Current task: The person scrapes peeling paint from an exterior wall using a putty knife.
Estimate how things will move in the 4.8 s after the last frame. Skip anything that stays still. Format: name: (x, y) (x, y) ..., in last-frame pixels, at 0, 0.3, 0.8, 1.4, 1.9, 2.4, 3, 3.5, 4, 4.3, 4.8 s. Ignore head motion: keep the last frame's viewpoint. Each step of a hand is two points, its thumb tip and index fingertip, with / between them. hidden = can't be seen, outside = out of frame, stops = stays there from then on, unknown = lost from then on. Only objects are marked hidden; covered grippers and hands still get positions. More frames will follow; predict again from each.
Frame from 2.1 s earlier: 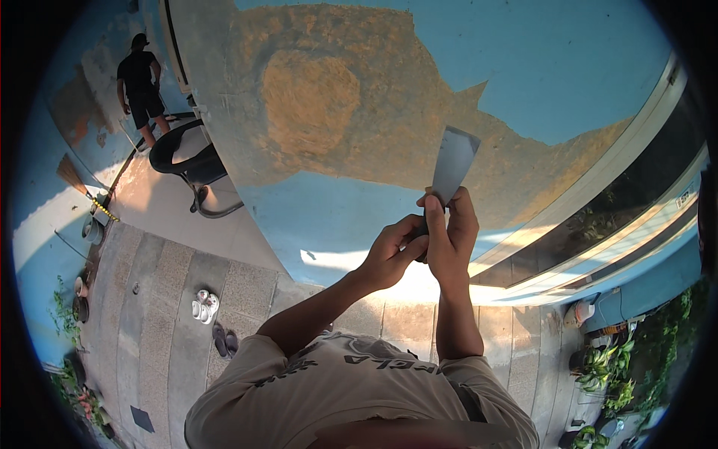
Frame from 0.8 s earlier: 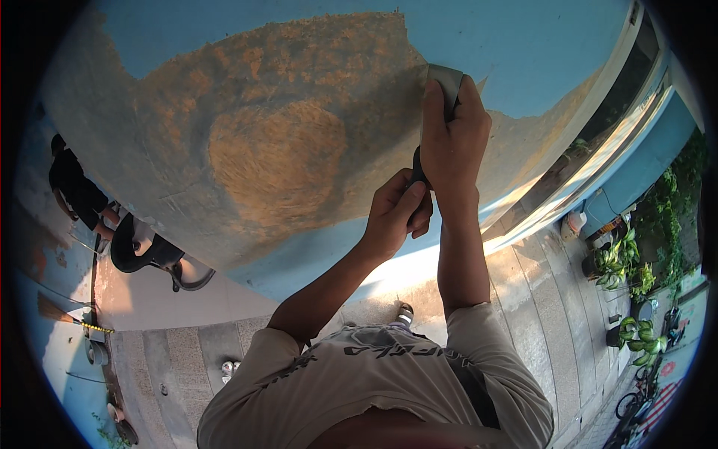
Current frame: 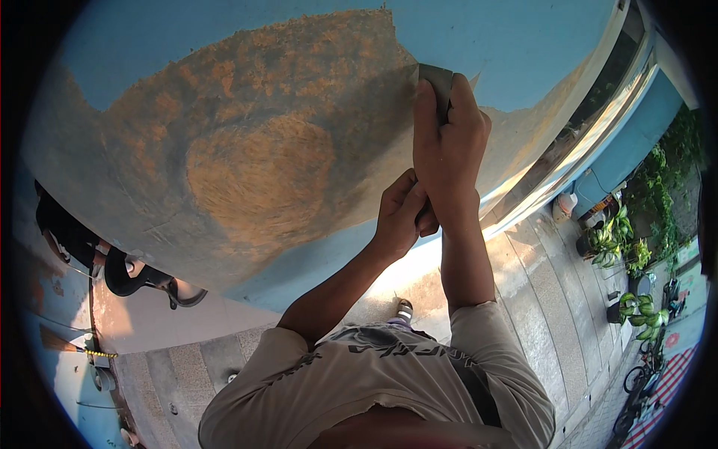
putty knife with black handle: (430, 140) (440, 136) (452, 121) (458, 104) (457, 90) (445, 72) (442, 57) (461, 84) (462, 86) (462, 87) (452, 92)
left hand: (418, 178)/(438, 179) (435, 175)/(453, 173) (457, 159)/(473, 162) (492, 155)/(500, 144) (476, 136)/(498, 140) (492, 137)/(509, 137) (511, 147)/(518, 139) (508, 143)/(506, 130) (517, 147)/(506, 118) (509, 146)/(496, 117) (499, 152)/(495, 131)
right hand: (424, 85)/(437, 107) (428, 84)/(440, 103) (432, 79)/(447, 95) (436, 72)/(454, 79) (433, 64)/(451, 58) (430, 45)/(453, 53) (438, 41)/(451, 34) (436, 49)/(457, 55) (435, 44)/(455, 56) (435, 42)/(456, 59) (432, 45)/(448, 57)

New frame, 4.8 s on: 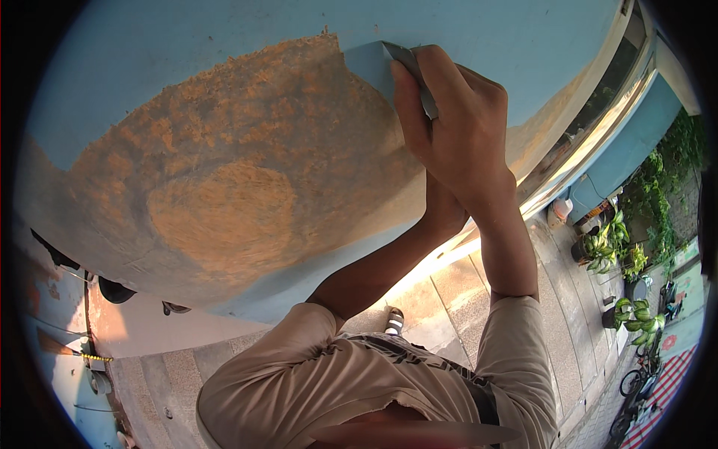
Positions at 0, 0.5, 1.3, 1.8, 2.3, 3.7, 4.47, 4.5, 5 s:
putty knife with black handle: (430, 114) (427, 128) (411, 248) (391, 313) (415, 367) (390, 183) stops
left hand: (484, 176)/(480, 152) (432, 171)/(458, 179) (410, 289)/(415, 286) (425, 334)/(423, 325) (437, 377)/(433, 347) (393, 172)/(396, 169) (381, 169)/(373, 168) (381, 169)/(373, 167) (381, 173)/(372, 173)
right hand: (400, 66)/(418, 80) (399, 58)/(422, 80) (409, 225)/(403, 244) (439, 330)/(422, 309) (441, 386)/(437, 371) (404, 221)/(383, 186) (394, 216)/(379, 205) (393, 216)/(380, 204) (388, 222)/(377, 189)

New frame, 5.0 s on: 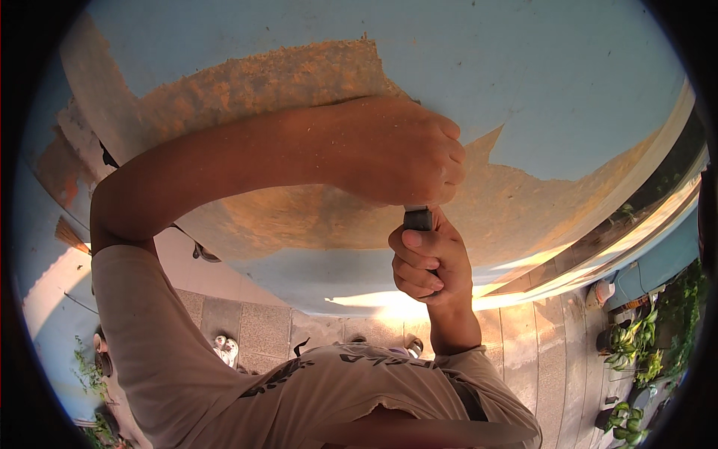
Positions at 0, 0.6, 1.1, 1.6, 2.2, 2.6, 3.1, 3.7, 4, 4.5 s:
putty knife with black handle: (417, 193) (421, 192) (423, 191) (425, 196) (432, 194) (429, 198) (422, 201) (422, 196) (421, 193) (427, 188)
left hand: (416, 186)/(407, 184) (418, 182)/(409, 180) (421, 179)/(413, 179) (423, 189)/(410, 187) (421, 183)/(414, 181) (423, 183)/(412, 181) (425, 187)/(443, 178) (403, 157)/(393, 167) (403, 149)/(387, 165) (404, 145)/(384, 163)
right hand: (406, 234)/(405, 200) (416, 230)/(422, 203) (421, 227)/(414, 187) (425, 233)/(415, 194) (430, 235)/(416, 188) (427, 228)/(422, 192) (426, 230)/(418, 197) (418, 231)/(407, 167) (414, 238)/(410, 187) (423, 229)/(406, 168)

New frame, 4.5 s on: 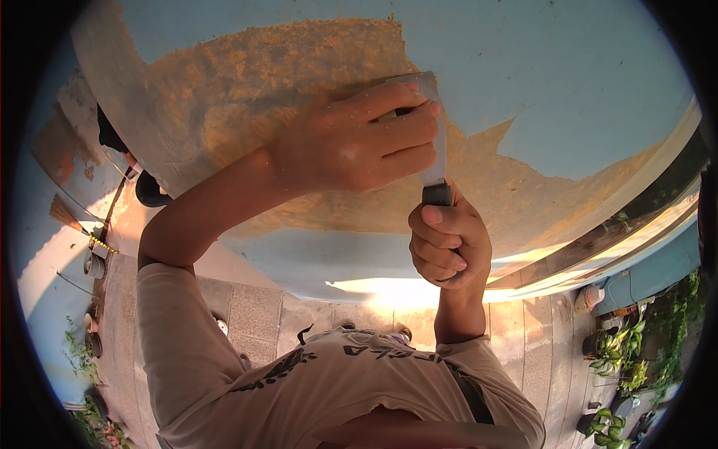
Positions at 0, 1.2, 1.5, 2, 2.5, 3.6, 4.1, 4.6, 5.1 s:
putty knife with black handle: (434, 173) (427, 184) (426, 173) (430, 172) (427, 163) (427, 178) (425, 171) (420, 155) (425, 161)
left hand: (414, 129)/(394, 144) (412, 139)/(395, 145) (407, 135)/(396, 139) (410, 135)/(405, 136) (403, 121)/(401, 127) (407, 123)/(399, 129) (404, 123)/(397, 130) (399, 112)/(392, 120) (401, 112)/(397, 122)
right hand: (428, 213)/(414, 152) (420, 218)/(419, 165) (418, 216)/(416, 164) (424, 211)/(420, 159) (424, 199)/(421, 160) (422, 201)/(420, 156) (424, 201)/(422, 158) (422, 195)/(416, 146) (426, 195)/(417, 142)

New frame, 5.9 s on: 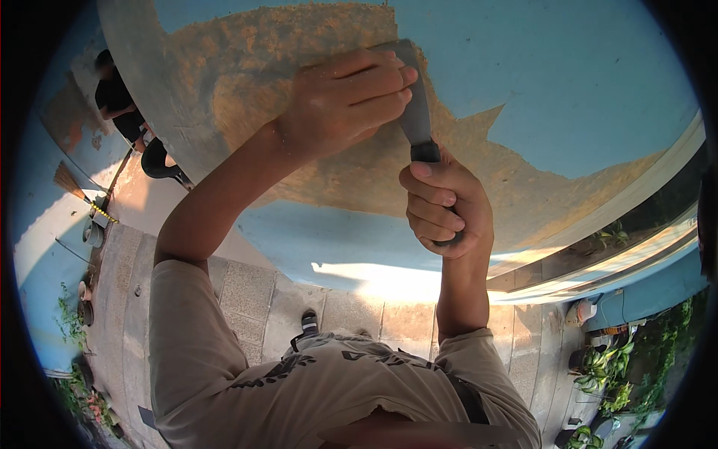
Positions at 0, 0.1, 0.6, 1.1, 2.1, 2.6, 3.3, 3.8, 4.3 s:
putty knife with black handle: (421, 138) (420, 145) (416, 137) (419, 137) (414, 132) (414, 126) (440, 189) (415, 188) (401, 304)
left hand: (397, 98)/(396, 101) (396, 98)/(394, 102) (391, 96)/(396, 96) (393, 94)/(396, 97) (391, 90)/(391, 93) (391, 87)/(392, 87) (398, 150)/(407, 149) (372, 259)/(379, 252) (355, 317)/(360, 312)
right hand: (420, 173)/(419, 127) (420, 172)/(417, 124) (417, 166)/(420, 124) (421, 159)/(420, 118) (413, 157)/(415, 115) (415, 152)/(413, 112) (437, 198)/(442, 170) (410, 197)/(413, 182) (395, 311)/(398, 302)

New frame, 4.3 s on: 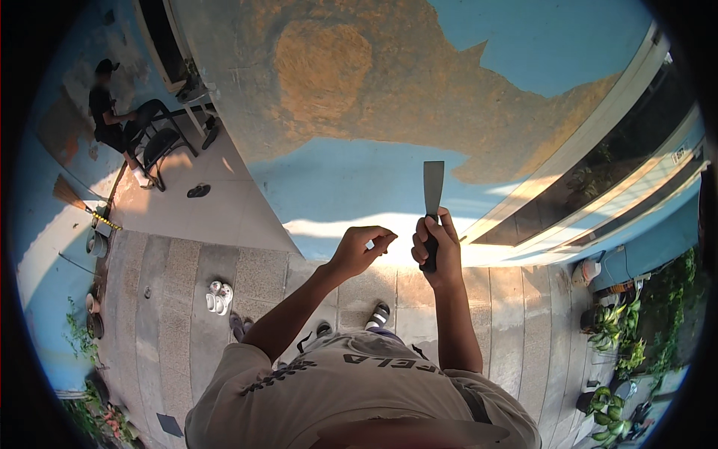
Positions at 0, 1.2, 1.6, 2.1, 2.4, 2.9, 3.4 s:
putty knife with black handle: (432, 213) (419, 189) (440, 94) (430, 75) stops
left hand: (388, 242)/(392, 238) (402, 146)/(432, 180) (433, 47)/(455, 83) (427, 31)/(442, 61) stops
right hand: (428, 221)/(429, 212) (422, 206)/(412, 179) (441, 107)/(447, 111) (427, 88)/(441, 84) (425, 85)/(438, 80) (426, 83)/(437, 95) (427, 84)/(437, 98)

